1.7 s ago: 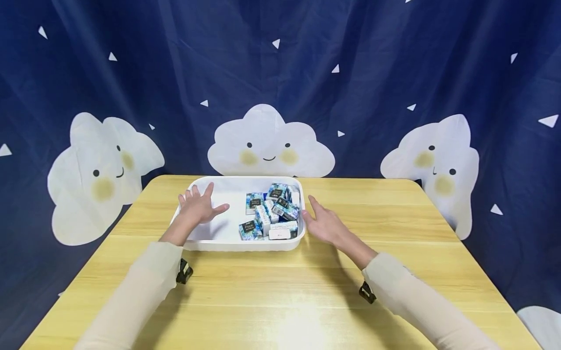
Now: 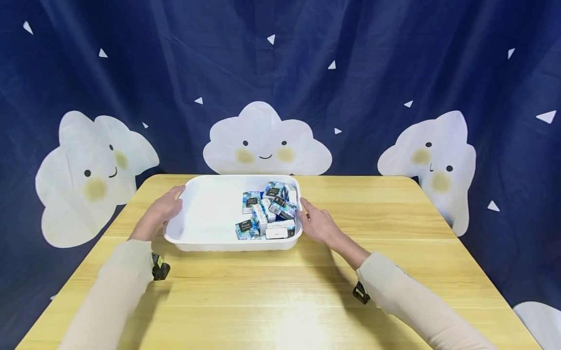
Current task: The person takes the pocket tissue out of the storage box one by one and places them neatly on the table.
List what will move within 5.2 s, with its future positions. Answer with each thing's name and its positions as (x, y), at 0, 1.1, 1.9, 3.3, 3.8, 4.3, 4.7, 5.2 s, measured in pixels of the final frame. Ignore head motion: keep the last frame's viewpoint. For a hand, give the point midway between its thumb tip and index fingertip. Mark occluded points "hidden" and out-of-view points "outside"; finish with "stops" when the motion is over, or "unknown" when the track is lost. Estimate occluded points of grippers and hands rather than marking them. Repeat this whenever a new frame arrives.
blue floral pocket tissue pack: (282, 208) (282, 208) (282, 208) (282, 208) (280, 206) (280, 205) (280, 204) (282, 197)
left hand: (177, 193) (176, 204) stops
right hand: (299, 204) (299, 203) (299, 204) (282, 202) (276, 207) (277, 208) (279, 207) (281, 203)

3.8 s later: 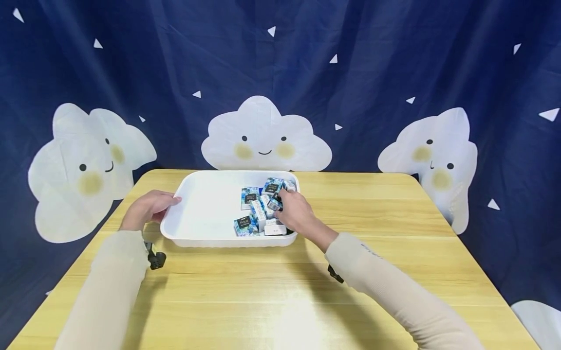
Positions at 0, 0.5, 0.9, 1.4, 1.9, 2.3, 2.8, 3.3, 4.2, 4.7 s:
blue floral pocket tissue pack: (279, 203) (279, 202) (279, 201) (281, 194) (292, 178) (312, 181) (317, 205) (319, 208) (321, 209) (319, 204)
right hand: (275, 204) (276, 205) (278, 204) (280, 200) (294, 184) (314, 187) (321, 204) (325, 207) (323, 201) (319, 210)

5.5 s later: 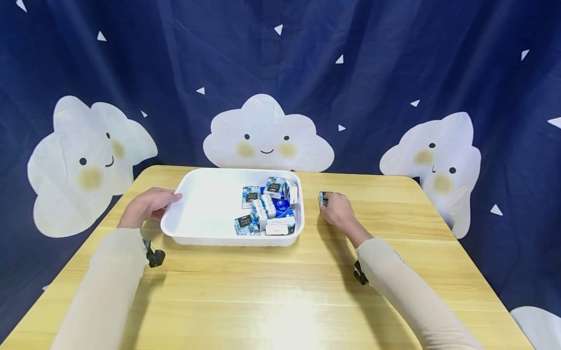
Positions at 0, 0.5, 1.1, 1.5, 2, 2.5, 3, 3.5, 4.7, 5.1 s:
blue floral pocket tissue pack: (277, 228) (277, 228) (277, 228) (277, 228) (277, 228) (277, 228) (276, 229) (274, 228) (304, 198) (337, 200)
right hand: (324, 201) (323, 202) (325, 203) (320, 196) (297, 194) (273, 215) (268, 232) (269, 231) (304, 189) (339, 191)

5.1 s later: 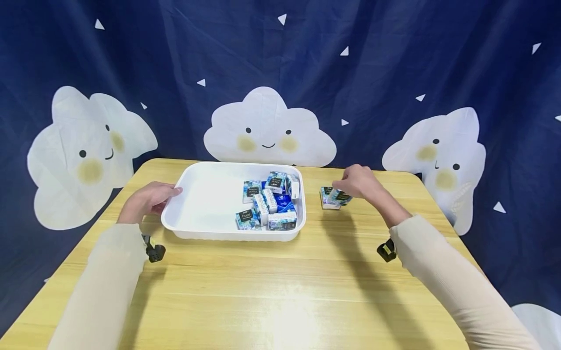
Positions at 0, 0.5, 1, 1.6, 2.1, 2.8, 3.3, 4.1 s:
blue floral pocket tissue pack: (339, 196) (357, 209) (356, 210) (355, 206) (354, 200) (352, 204) (350, 202) (348, 198)
right hand: (341, 187) (357, 200) (355, 199) (358, 194) (357, 190) (357, 198) (353, 198) (351, 195)

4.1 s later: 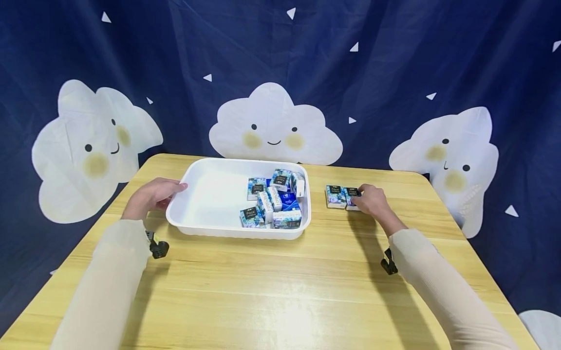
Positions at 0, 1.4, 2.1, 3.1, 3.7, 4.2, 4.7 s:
right hand: (357, 195) (358, 188) (323, 180) (285, 214) (291, 216) (291, 217) (290, 212)

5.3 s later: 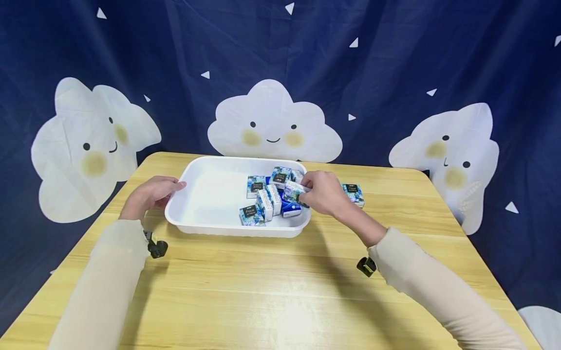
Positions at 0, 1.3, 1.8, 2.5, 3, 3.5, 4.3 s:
blue floral pocket tissue pack: (296, 193) (367, 214) (375, 219) (374, 221) (375, 216) (379, 210) (374, 201)
right hand: (301, 193) (365, 205) (375, 207) (373, 216) (377, 215) (382, 208) (380, 199)

